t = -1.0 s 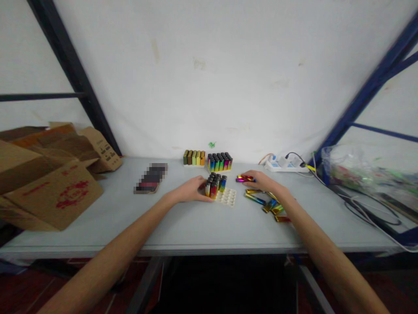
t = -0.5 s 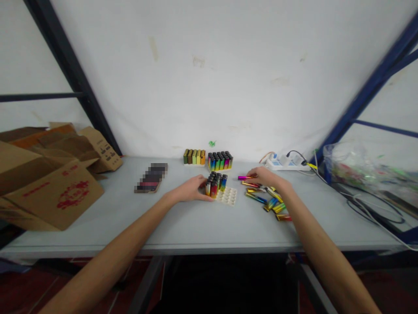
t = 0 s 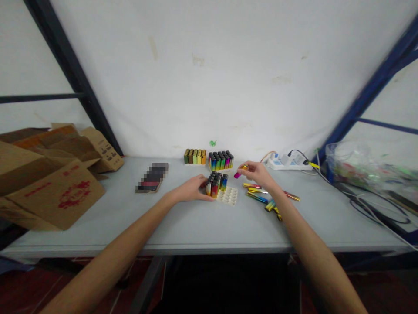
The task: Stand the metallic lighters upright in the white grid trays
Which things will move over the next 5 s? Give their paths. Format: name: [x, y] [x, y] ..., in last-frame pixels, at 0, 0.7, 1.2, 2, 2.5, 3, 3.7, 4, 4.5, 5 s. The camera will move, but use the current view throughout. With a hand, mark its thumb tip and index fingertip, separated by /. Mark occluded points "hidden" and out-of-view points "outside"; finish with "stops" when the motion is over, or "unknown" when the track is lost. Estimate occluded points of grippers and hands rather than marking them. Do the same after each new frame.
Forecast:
magenta-gold metallic lighter: [241, 172] [232, 175] [240, 172] [238, 174] [240, 179] [241, 171] [225, 187] [223, 184] stops
blue-gold metallic lighter: hidden [260, 179] [260, 179] [260, 179] [260, 179] [260, 179] [260, 179] [260, 179] [258, 177] [247, 170]
right hand: [238, 169]/[240, 172] [227, 175]/[228, 180] [230, 173]/[233, 173] [231, 172]/[236, 181] [231, 176]/[239, 185] [234, 169]/[234, 175] [221, 185]/[228, 189] [218, 190]/[226, 192] [257, 177]/[260, 175] [245, 171]/[246, 170]

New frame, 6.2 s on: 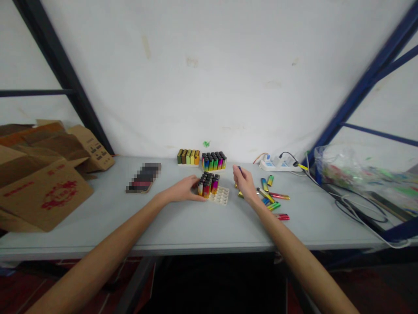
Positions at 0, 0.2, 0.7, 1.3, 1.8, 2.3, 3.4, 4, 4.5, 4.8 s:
blue-gold metallic lighter: [240, 173] [239, 175] [232, 173] [216, 189] stops
red-gold metallic lighter: [242, 189] [242, 189] [242, 189] [242, 189] [242, 189] [242, 186] [233, 179] [230, 184] [226, 183] [217, 189]
right hand: [233, 165]/[237, 177] [230, 170]/[235, 181] [226, 171]/[225, 176] [212, 188]/[221, 193] [212, 195]/[220, 197] [244, 187]/[246, 187] [232, 168]/[236, 179] [229, 175]/[232, 186] [225, 177]/[223, 177] [219, 187]/[221, 184]

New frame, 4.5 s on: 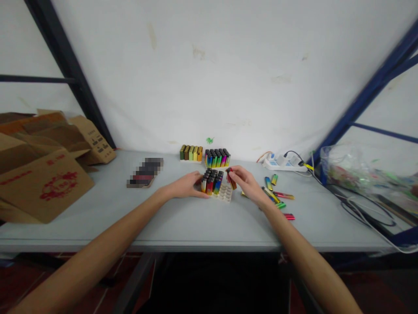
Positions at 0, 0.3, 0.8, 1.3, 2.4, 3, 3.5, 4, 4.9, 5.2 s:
red-gold metallic lighter: [232, 179] [223, 185] [217, 189] stops
green-gold metallic lighter: [274, 180] [274, 180] [274, 180] [269, 166] [256, 166] [246, 176] [229, 179] [226, 184] stops
right hand: [230, 173]/[227, 174] [223, 184]/[225, 181] [213, 191]/[218, 186] [263, 167]/[266, 169] [249, 160]/[250, 173] [238, 172]/[244, 183] [228, 176]/[233, 185] [223, 183]/[229, 189] [259, 193]/[257, 190] [253, 187]/[252, 185]

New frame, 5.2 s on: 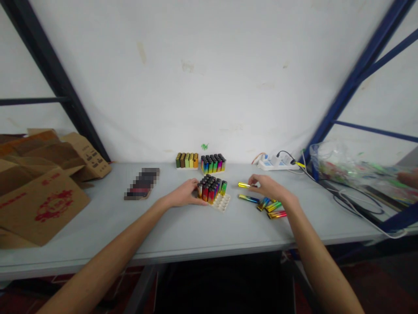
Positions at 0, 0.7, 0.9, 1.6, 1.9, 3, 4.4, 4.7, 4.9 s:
silver-gold metallic lighter: [246, 185] [238, 178] [237, 176] [236, 181] [232, 179] [224, 190] stops
blue-gold metallic lighter: [263, 184] [263, 184] [263, 184] [263, 184] [263, 184] [263, 184] [240, 175] [240, 179] [240, 181]
right hand: [250, 188]/[248, 186] [238, 172]/[234, 178] [233, 171]/[235, 180] [231, 180]/[239, 189] [228, 177]/[230, 182] [216, 189]/[226, 194] [237, 173]/[237, 178] unknown

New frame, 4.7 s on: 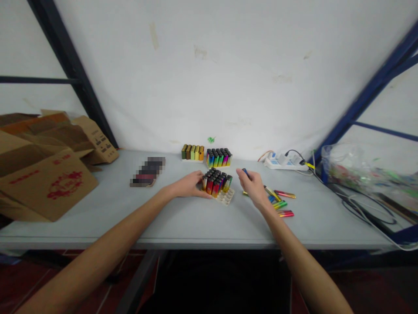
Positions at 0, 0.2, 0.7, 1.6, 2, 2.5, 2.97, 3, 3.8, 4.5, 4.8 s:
blue-gold metallic lighter: [246, 174] [246, 177] [243, 176] [226, 184] stops
blue-gold metallic lighter: hidden hidden hidden hidden hidden hidden [267, 201] [267, 201] [255, 181] [245, 177] [241, 177]
blue-gold metallic lighter: [253, 195] [253, 195] [253, 195] [253, 195] [253, 195] [253, 195] [253, 195] [253, 195] [248, 186] stops

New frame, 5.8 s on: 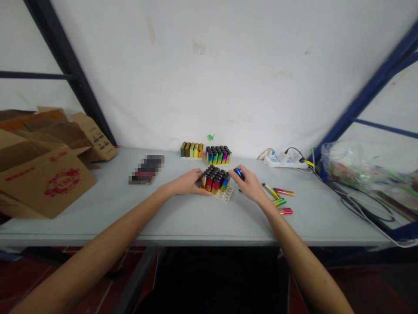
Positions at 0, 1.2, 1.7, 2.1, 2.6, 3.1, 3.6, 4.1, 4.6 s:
blue-gold metallic lighter: [239, 174] [223, 185] [223, 186] [223, 186] [223, 186] [223, 186] [223, 186] hidden hidden
silver-gold metallic lighter: [270, 191] [270, 191] [270, 191] [264, 185] [247, 176] [239, 175] [235, 175] [225, 187] [221, 189]
right hand: [229, 171]/[236, 179] [216, 186]/[230, 196] [264, 184]/[269, 184] [259, 183]/[262, 183] [243, 171]/[244, 170] [233, 173]/[243, 185] [228, 174]/[234, 181] [224, 184]/[232, 189] [217, 189]/[227, 195]

